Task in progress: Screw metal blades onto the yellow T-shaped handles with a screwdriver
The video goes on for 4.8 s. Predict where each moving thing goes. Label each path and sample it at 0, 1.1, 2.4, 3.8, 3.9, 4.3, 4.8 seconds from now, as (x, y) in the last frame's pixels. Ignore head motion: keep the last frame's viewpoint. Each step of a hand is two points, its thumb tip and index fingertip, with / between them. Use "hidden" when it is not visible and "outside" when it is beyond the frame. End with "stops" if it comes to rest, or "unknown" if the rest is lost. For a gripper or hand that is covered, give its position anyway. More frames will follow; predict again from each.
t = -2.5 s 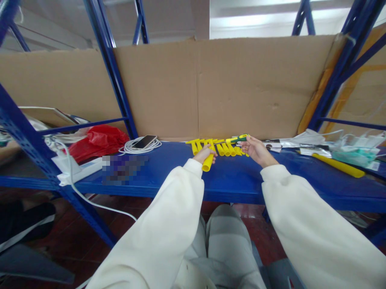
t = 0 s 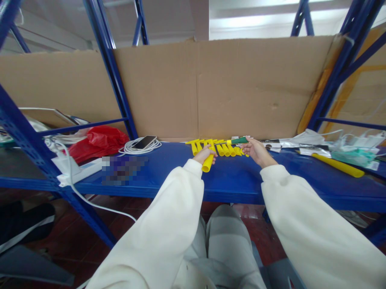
green and yellow screwdriver: (238, 141) (238, 142) (232, 152) (232, 157) stops
left hand: (217, 151)/(210, 144) (216, 153)/(210, 144) (211, 150)/(205, 140) (211, 154)/(209, 145) (209, 154)/(209, 144) (207, 151)/(212, 148) (207, 151)/(211, 149)
right hand: (242, 134)/(244, 140) (242, 133)/(244, 142) (232, 147)/(235, 149) (232, 157)/(235, 157) (232, 158)/(235, 157) (233, 157)/(236, 157) (242, 152)/(240, 154)

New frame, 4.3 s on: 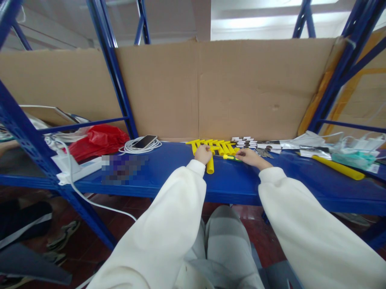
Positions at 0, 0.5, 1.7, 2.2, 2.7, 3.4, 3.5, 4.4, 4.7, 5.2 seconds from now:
yellow T-shaped handle: (210, 161) (210, 162) (210, 163) (210, 163) (210, 162) (205, 148) (203, 148) (201, 146) (207, 146) (226, 157)
black and white blade sleeve: hidden hidden (268, 145) (255, 126) (231, 132) (224, 140) (224, 140) (223, 144) (225, 144) (219, 147)
left hand: (208, 152)/(212, 148) (208, 152)/(211, 149) (208, 151)/(212, 148) (208, 152)/(211, 148) (209, 152)/(210, 152) (200, 144)/(201, 142) (197, 144)/(197, 142) (200, 142)/(200, 140) (205, 142)/(206, 142) (216, 148)/(215, 148)
right hand: (234, 158)/(236, 158) (243, 153)/(240, 155) (268, 145)/(270, 142) (258, 130)/(268, 124) (233, 143)/(238, 139) (229, 143)/(234, 143) (229, 143)/(234, 142) (228, 144)/(233, 144) (228, 146)/(232, 145) (226, 148)/(231, 148)

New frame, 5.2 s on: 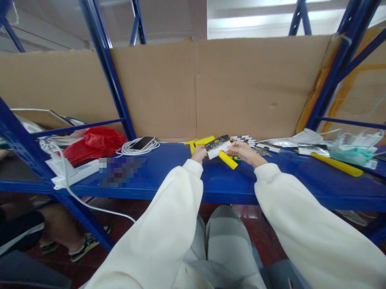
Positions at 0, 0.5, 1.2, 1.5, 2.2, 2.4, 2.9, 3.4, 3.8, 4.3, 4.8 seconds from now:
yellow T-shaped handle: (224, 157) (229, 160) (232, 164) (236, 164) (231, 160) stops
left hand: (215, 147)/(213, 147) (210, 141)/(214, 144) (208, 137)/(212, 142) unknown
right hand: (224, 147)/(229, 147) (225, 145)/(230, 145) (225, 145)/(230, 145) (226, 146)/(230, 145) (222, 155)/(221, 150) (222, 160)/(218, 153) (224, 160)/(216, 149) (224, 154)/(219, 141) (224, 157)/(219, 147) (223, 158)/(218, 149) (221, 157)/(215, 153)

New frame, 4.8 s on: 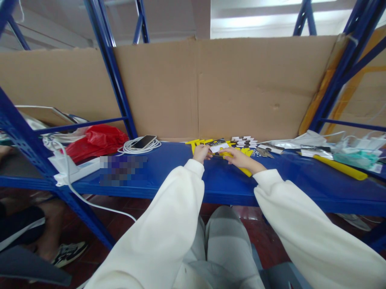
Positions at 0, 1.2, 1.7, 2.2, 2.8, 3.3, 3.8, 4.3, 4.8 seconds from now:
yellow T-shaped handle: (235, 161) hidden hidden (336, 164) (333, 163) (330, 162) (328, 161) stops
black and white blade sleeve: (219, 146) hidden hidden (314, 150) (310, 150) (308, 149) stops
left hand: (210, 147)/(212, 147) (210, 149)/(213, 146) (211, 150)/(214, 147) (211, 150)/(214, 147) (211, 150)/(214, 148) (212, 150)/(215, 150) (212, 152)/(215, 152) (205, 151)/(205, 146) (202, 155)/(201, 151)

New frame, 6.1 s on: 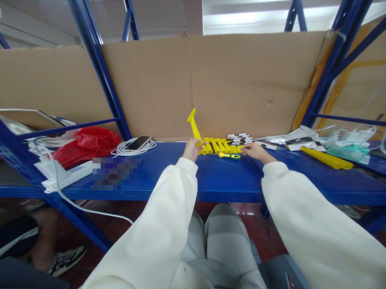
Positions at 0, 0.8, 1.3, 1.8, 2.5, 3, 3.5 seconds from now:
yellow T-shaped handle: (195, 130) (203, 137) (200, 145) (201, 150) (209, 157) stops
left hand: (200, 141)/(199, 137) (208, 138)/(206, 142) (203, 138)/(204, 139) (211, 150)/(212, 143) (217, 157)/(218, 153) stops
right hand: (243, 149)/(242, 154) (242, 150)/(241, 153) (242, 150)/(241, 153) (242, 150)/(240, 153) (260, 149)/(266, 148) (260, 150)/(264, 150) (255, 148)/(262, 150)

